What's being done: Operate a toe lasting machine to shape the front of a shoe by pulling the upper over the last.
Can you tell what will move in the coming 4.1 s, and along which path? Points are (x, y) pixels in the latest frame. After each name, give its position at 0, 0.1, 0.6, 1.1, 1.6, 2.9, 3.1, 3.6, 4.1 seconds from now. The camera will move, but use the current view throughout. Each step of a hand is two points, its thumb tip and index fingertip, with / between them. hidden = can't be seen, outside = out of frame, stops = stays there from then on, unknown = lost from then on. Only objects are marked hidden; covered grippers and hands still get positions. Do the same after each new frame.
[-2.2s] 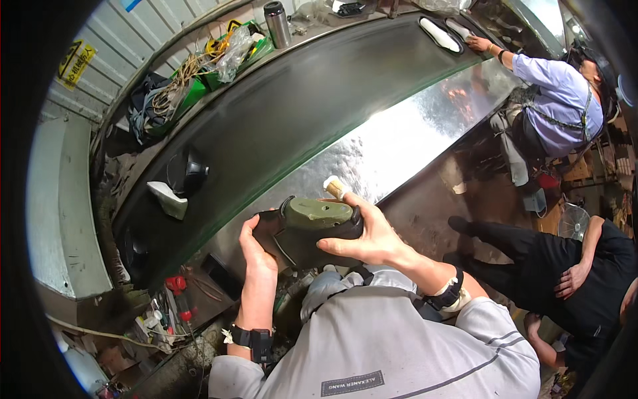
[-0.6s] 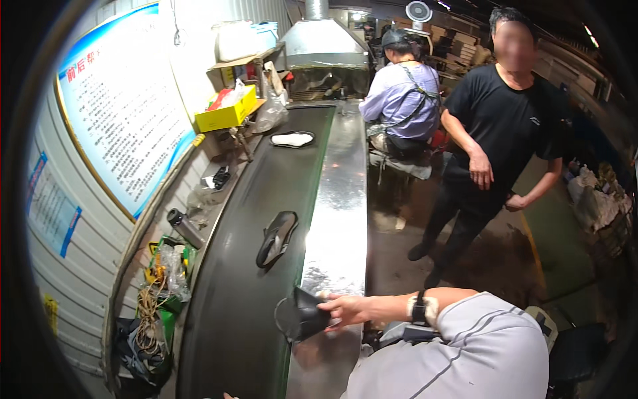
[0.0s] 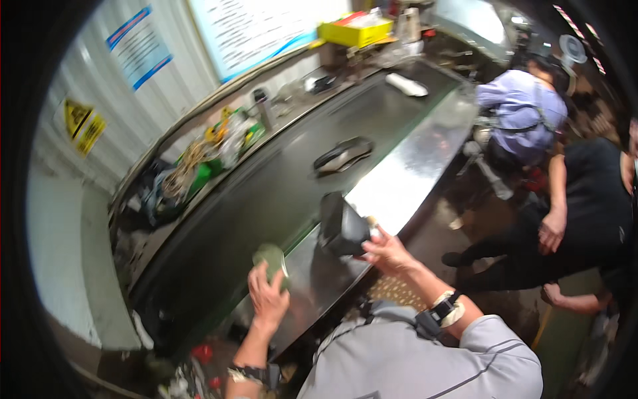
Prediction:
black leather shoe upper: (343, 225) (333, 232) (320, 267) (313, 302) (319, 256) (319, 235) (326, 231) (377, 185) (335, 218)
green shoe last: (269, 264) (285, 271) (299, 276) stops
left hand: (282, 290)/(281, 273) (309, 303)/(314, 288) (329, 268)/(342, 258) (298, 294)/(308, 290) (291, 247)/(308, 252) (332, 293)/(332, 277) (324, 294)/(328, 289) (191, 297)/(180, 290) (267, 225)/(282, 222)
right hand: (365, 247)/(371, 223) (353, 250)/(359, 227) (347, 294)/(341, 256) (355, 329)/(346, 299) (346, 293)/(358, 256) (395, 247)/(376, 239) (396, 244)/(377, 230) (431, 202)/(414, 198) (398, 230)/(376, 227)

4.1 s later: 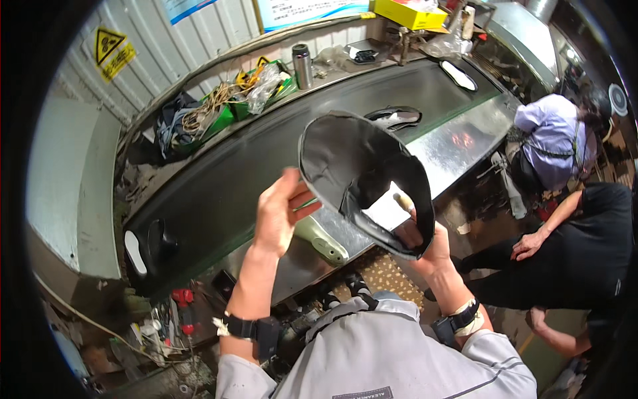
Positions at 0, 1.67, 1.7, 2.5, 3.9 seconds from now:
black leather shoe upper: (364, 180) (303, 235) (303, 236) (327, 253) outside
green shoe last: (321, 239) (329, 253) (327, 253) (351, 270) outside
left hand: (292, 169)/(307, 171) (277, 209)/(282, 213) (274, 208)/(278, 212) (310, 229)/(294, 234) outside
right hand: (421, 211)/(399, 202) (346, 275)/(340, 264) (342, 273)/(336, 260) (358, 285)/(353, 253) outside

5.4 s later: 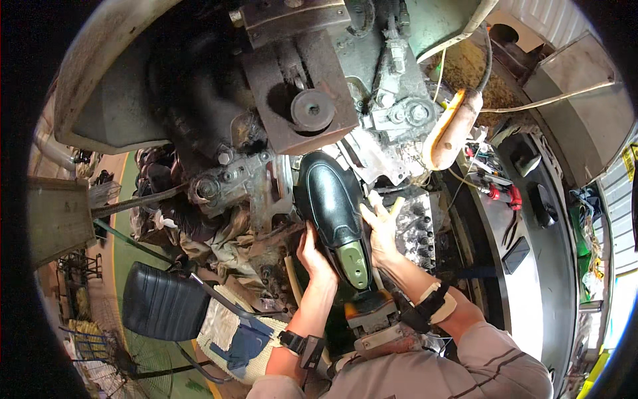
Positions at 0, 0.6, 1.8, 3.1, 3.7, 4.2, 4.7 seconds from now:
left hand: (307, 223)/(319, 217) (307, 219)/(323, 211) (310, 222)/(320, 228) (291, 292)/(274, 280) (272, 271)/(251, 266) (509, 272)/(519, 250) (534, 258)/(548, 244)
right hand: (363, 207)/(371, 191) (369, 201)/(362, 192) (365, 211)/(368, 201) (485, 248)/(485, 247) (500, 317)/(503, 311) (501, 328)/(504, 323) (507, 331)/(507, 328)

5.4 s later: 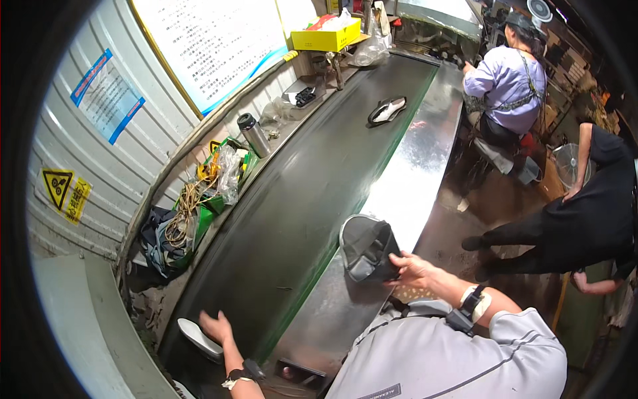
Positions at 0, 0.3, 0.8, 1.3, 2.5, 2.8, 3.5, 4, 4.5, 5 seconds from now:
black leather shoe upper: (369, 249) (383, 237) (371, 237) (353, 251) (329, 260) (329, 284) (332, 301) (336, 272) (332, 300) (362, 305)
green shoe last marked 2: (199, 339) (196, 329) (299, 316) (376, 318) (376, 318) (372, 316) (367, 312) (371, 316) (364, 310) (394, 308)
left hand: (222, 311)/(205, 311) (218, 341)/(196, 341) (318, 335)/(312, 321) (357, 284)/(333, 281) (342, 303)/(353, 306) (284, 316)/(318, 289) (297, 291)/(298, 294) (284, 272)/(294, 272) (291, 293)/(294, 297) (330, 292)/(318, 303)
right hand: (392, 256)/(398, 252) (416, 241)/(407, 240) (412, 231)/(398, 237) (417, 241)/(405, 246) (379, 311)/(354, 265) (383, 311)/(371, 293) (381, 325)/(369, 304) (393, 303)/(379, 259) (376, 323)/(363, 294) (406, 318)/(386, 293)

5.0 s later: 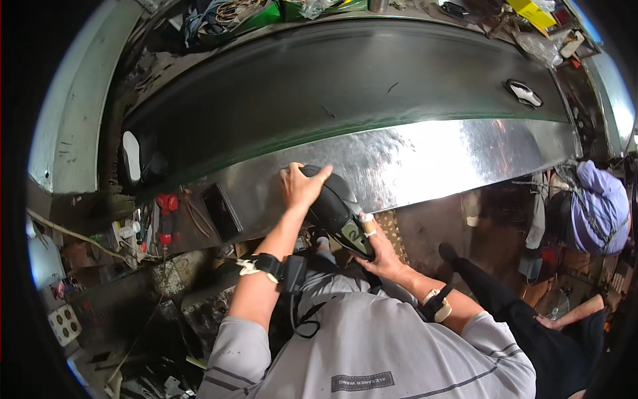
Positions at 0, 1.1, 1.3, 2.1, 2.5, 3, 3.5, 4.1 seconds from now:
black leather shoe upper: (329, 204) outside outside outside outside outside stops
green shoe last marked 2: (354, 235) (270, 398) outside outside outside stops
left hand: (317, 166)/(296, 166) (173, 361)/(178, 356) outside outside outside outside outside/(217, 397) outside/(216, 392)
right hand: (354, 254)/(362, 216) (225, 353)/(220, 347) (221, 383)/(225, 380) outside/(201, 393) (201, 392)/(194, 381) (201, 388)/(195, 377) (202, 387)/(194, 372) (201, 389)/(194, 379)

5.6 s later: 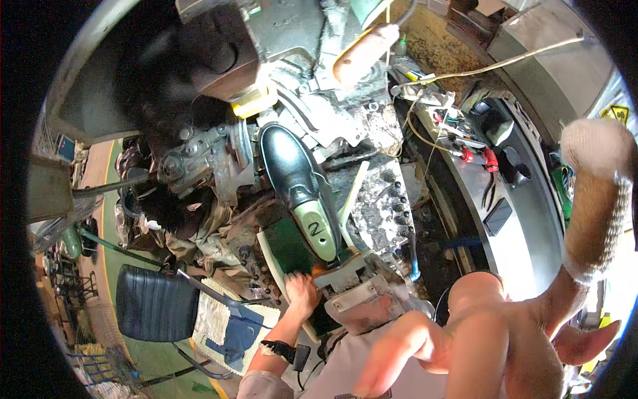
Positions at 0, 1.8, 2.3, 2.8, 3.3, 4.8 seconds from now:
black leather shoe upper: hidden (569, 283) (542, 303) (556, 353) (556, 353) hidden
green shoe last: hidden (560, 310) (548, 310) (555, 353) (555, 353) hidden
black leather shoe upper: (290, 168) hidden hidden hidden hidden (550, 315)
green shoe last marked 2: (316, 229) hidden hidden hidden hidden (522, 356)
left hand: (317, 289)/(303, 275) (548, 227)/(543, 231) (529, 255)/(523, 246) (428, 198)/(428, 172) (415, 215)/(425, 193) (543, 321)/(547, 277)
right hand: (506, 299)/(426, 158) (521, 316)/(557, 306) (536, 315)/(530, 311) (535, 322)/(534, 325) (484, 326)/(501, 321) (527, 330)/(529, 309)

